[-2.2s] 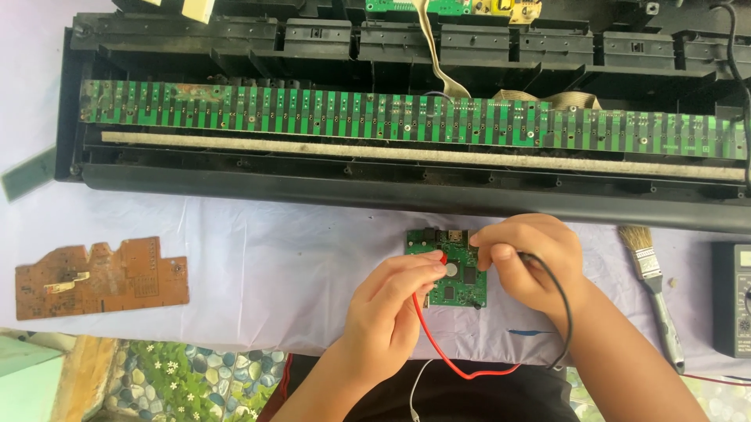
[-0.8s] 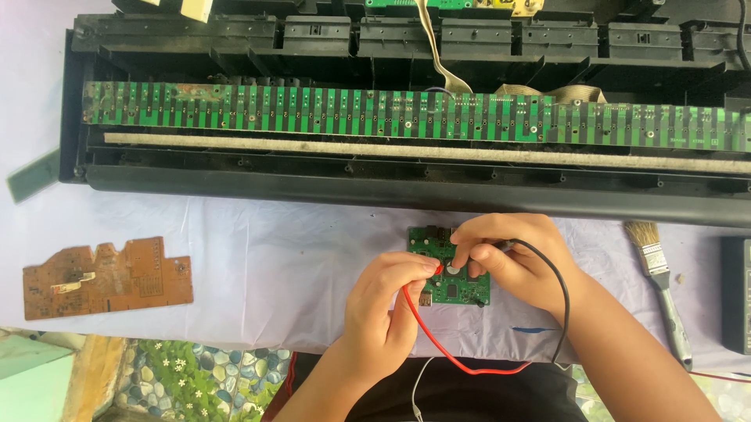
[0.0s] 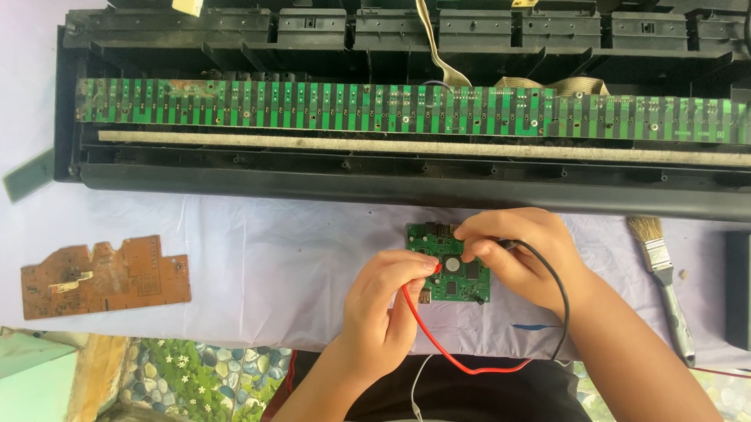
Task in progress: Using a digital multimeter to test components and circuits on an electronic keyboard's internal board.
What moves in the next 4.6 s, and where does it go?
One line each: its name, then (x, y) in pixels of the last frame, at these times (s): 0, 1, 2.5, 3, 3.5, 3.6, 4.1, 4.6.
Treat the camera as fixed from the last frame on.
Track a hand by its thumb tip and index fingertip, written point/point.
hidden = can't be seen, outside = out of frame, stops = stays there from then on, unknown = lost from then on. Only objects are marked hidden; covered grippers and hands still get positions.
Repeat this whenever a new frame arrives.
red multimeter probe: (429, 271) (447, 307) (429, 267) (430, 265) (428, 265) (428, 266) (413, 277) (415, 277)
left hand: (420, 282)/(431, 268) (450, 313)/(467, 308) (420, 277)/(430, 261) (422, 275)/(431, 263) (424, 277)/(434, 269) (424, 277)/(435, 269) (418, 281)/(428, 270) (422, 281)/(433, 267)
right hand: (469, 250)/(464, 235) (466, 251)/(460, 237) (468, 249)/(460, 238) (468, 255)/(460, 244) (461, 263)/(456, 251) (461, 263)/(456, 251) (469, 253)/(459, 247) (463, 258)/(453, 248)

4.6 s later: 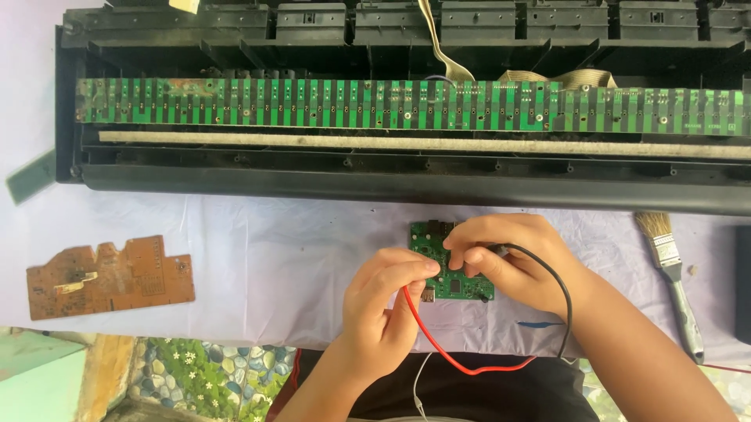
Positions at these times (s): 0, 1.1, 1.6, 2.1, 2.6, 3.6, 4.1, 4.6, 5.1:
red multimeter probe: (417, 278) (420, 269) (419, 280) (420, 269) (421, 273) (417, 264) stops
black multimeter probe: (489, 249) (504, 244) (487, 247) (490, 245) (489, 228) (490, 226) (486, 228) stops
left hand: (423, 282)/(435, 268) (422, 273)/(428, 249) (417, 284)/(421, 261) (418, 273)/(421, 253) (417, 276)/(422, 259) (421, 269)/(411, 238) stops
right hand: (466, 258)/(455, 247) (480, 242)/(475, 235) (465, 241)/(457, 237) (471, 241)/(457, 230) (469, 225)/(451, 215) (466, 220)/(449, 215) (464, 222)/(445, 217) (462, 232)/(444, 223) (462, 228)/(442, 220)

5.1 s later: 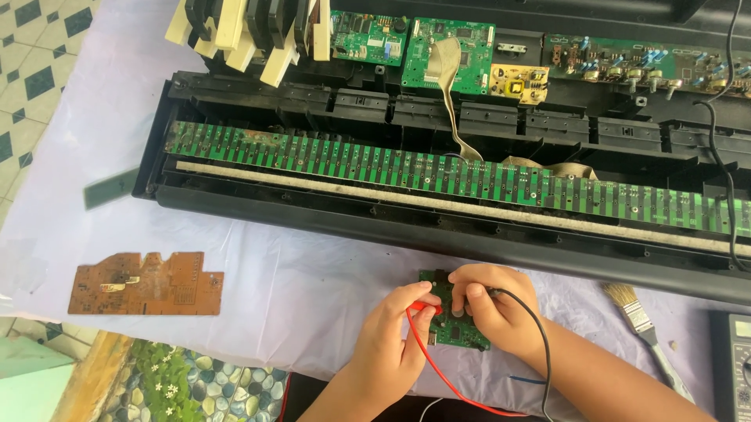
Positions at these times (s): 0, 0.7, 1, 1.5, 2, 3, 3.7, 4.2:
red multimeter probe: (425, 306) (430, 310) (431, 310) (434, 312) (434, 313) (441, 322) (424, 303) (416, 294)
black multimeter probe: (488, 293) (486, 289) (488, 290) (487, 288) (486, 298) (492, 318) (507, 294) (489, 298)
left hand: (431, 313)/(426, 284) (433, 320)/(436, 283) (432, 320)/(436, 278) (435, 322)/(442, 282) (438, 321)/(422, 267) (442, 327)/(428, 270) (433, 311)/(438, 292) (426, 300)/(429, 285)
right hand: (469, 286)/(453, 278) (465, 284)/(452, 276) (466, 283)/(451, 273) (467, 283)/(452, 270) (454, 299)/(450, 279) (464, 315)/(432, 313) (479, 283)/(459, 280) (463, 287)/(449, 277)

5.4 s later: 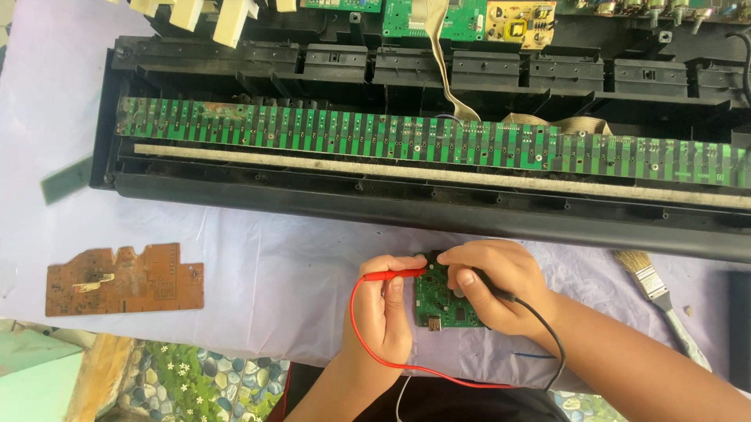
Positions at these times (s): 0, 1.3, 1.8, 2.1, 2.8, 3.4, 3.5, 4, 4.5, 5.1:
red multimeter probe: (393, 274) (388, 279) (376, 282) (380, 279) (384, 280) (388, 282) (389, 282) (405, 291) (399, 281) (399, 275)
black multimeter probe: (492, 285) (485, 282) (488, 282) (488, 282) (476, 286) (477, 286) (483, 286) (488, 282) (497, 282) (489, 281)
left hand: (399, 278)/(409, 262) (402, 283)/(403, 270) (394, 284)/(392, 264) (394, 280)/(399, 265) (398, 280)/(397, 269) (402, 284)/(403, 272) (404, 284)/(402, 271) (421, 287)/(420, 277) (410, 284)/(410, 267) (410, 280)/(412, 259)
right hand: (458, 273)/(447, 261) (457, 273)/(442, 256) (461, 274)/(445, 258) (459, 274)/(443, 258) (443, 279)/(433, 265) (442, 284)/(436, 267) (448, 280)/(439, 265) (456, 268)/(446, 257) (465, 261)/(455, 250) (457, 263)/(447, 251)

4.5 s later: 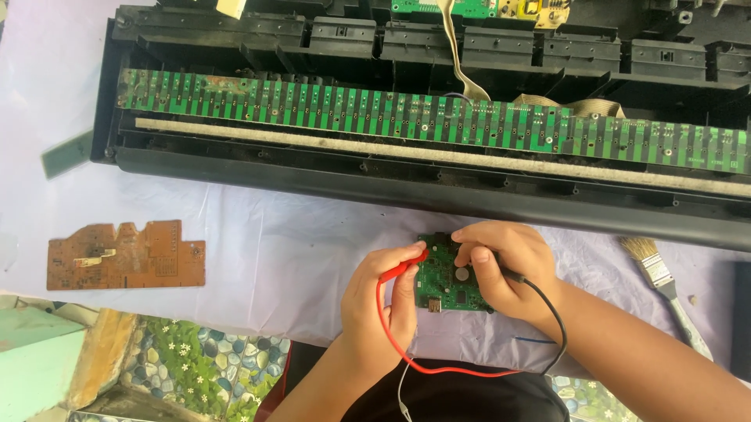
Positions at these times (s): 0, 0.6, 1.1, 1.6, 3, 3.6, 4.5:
red multimeter probe: (404, 266) (404, 260) (403, 260) (401, 266) (422, 283) (419, 282) (418, 277)
left hand: (415, 269)/(416, 251) (415, 265)/(418, 244) (416, 265)/(417, 245) (414, 267)/(414, 248) (435, 278)/(439, 258) (434, 277)/(439, 259) (432, 278)/(434, 255)
right hand: (472, 248)/(462, 236) (463, 249)/(453, 237) (464, 243)/(456, 236) (470, 249)/(463, 248) (460, 250)/(456, 248) (465, 250)/(456, 252) (472, 258)/(458, 254)

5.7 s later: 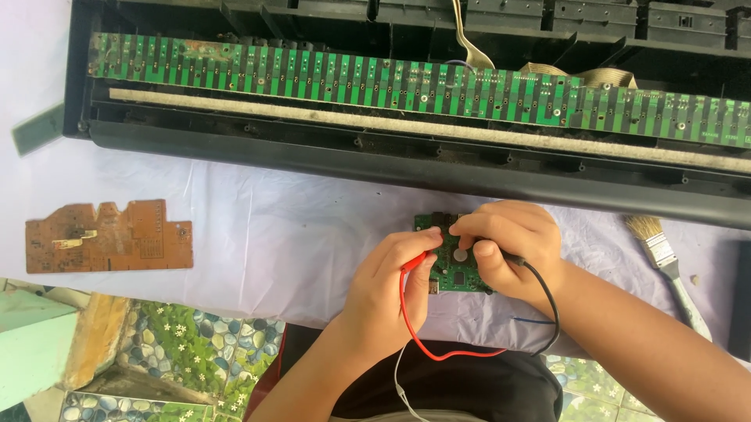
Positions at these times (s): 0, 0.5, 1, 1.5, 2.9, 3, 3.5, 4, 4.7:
red multimeter probe: (415, 260) (415, 261) (416, 259) (421, 265) (430, 271) (430, 271) (428, 266) (434, 275) (437, 280)
left hand: (432, 259)/(436, 239) (432, 258)/(436, 240) (432, 259)/(438, 238) (437, 260)/(443, 241) (446, 270)/(452, 250) (446, 270)/(451, 249) (443, 269)/(445, 253) (446, 277)/(451, 265) (448, 281)/(456, 265)
right hand: (472, 241)/(457, 234) (471, 236)/(459, 236) (475, 234)/(460, 237) (472, 235)/(458, 234) (480, 233)/(468, 246) (481, 235)/(469, 246) (486, 234)/(465, 243) (480, 245)/(460, 253) (480, 241)/(462, 252)

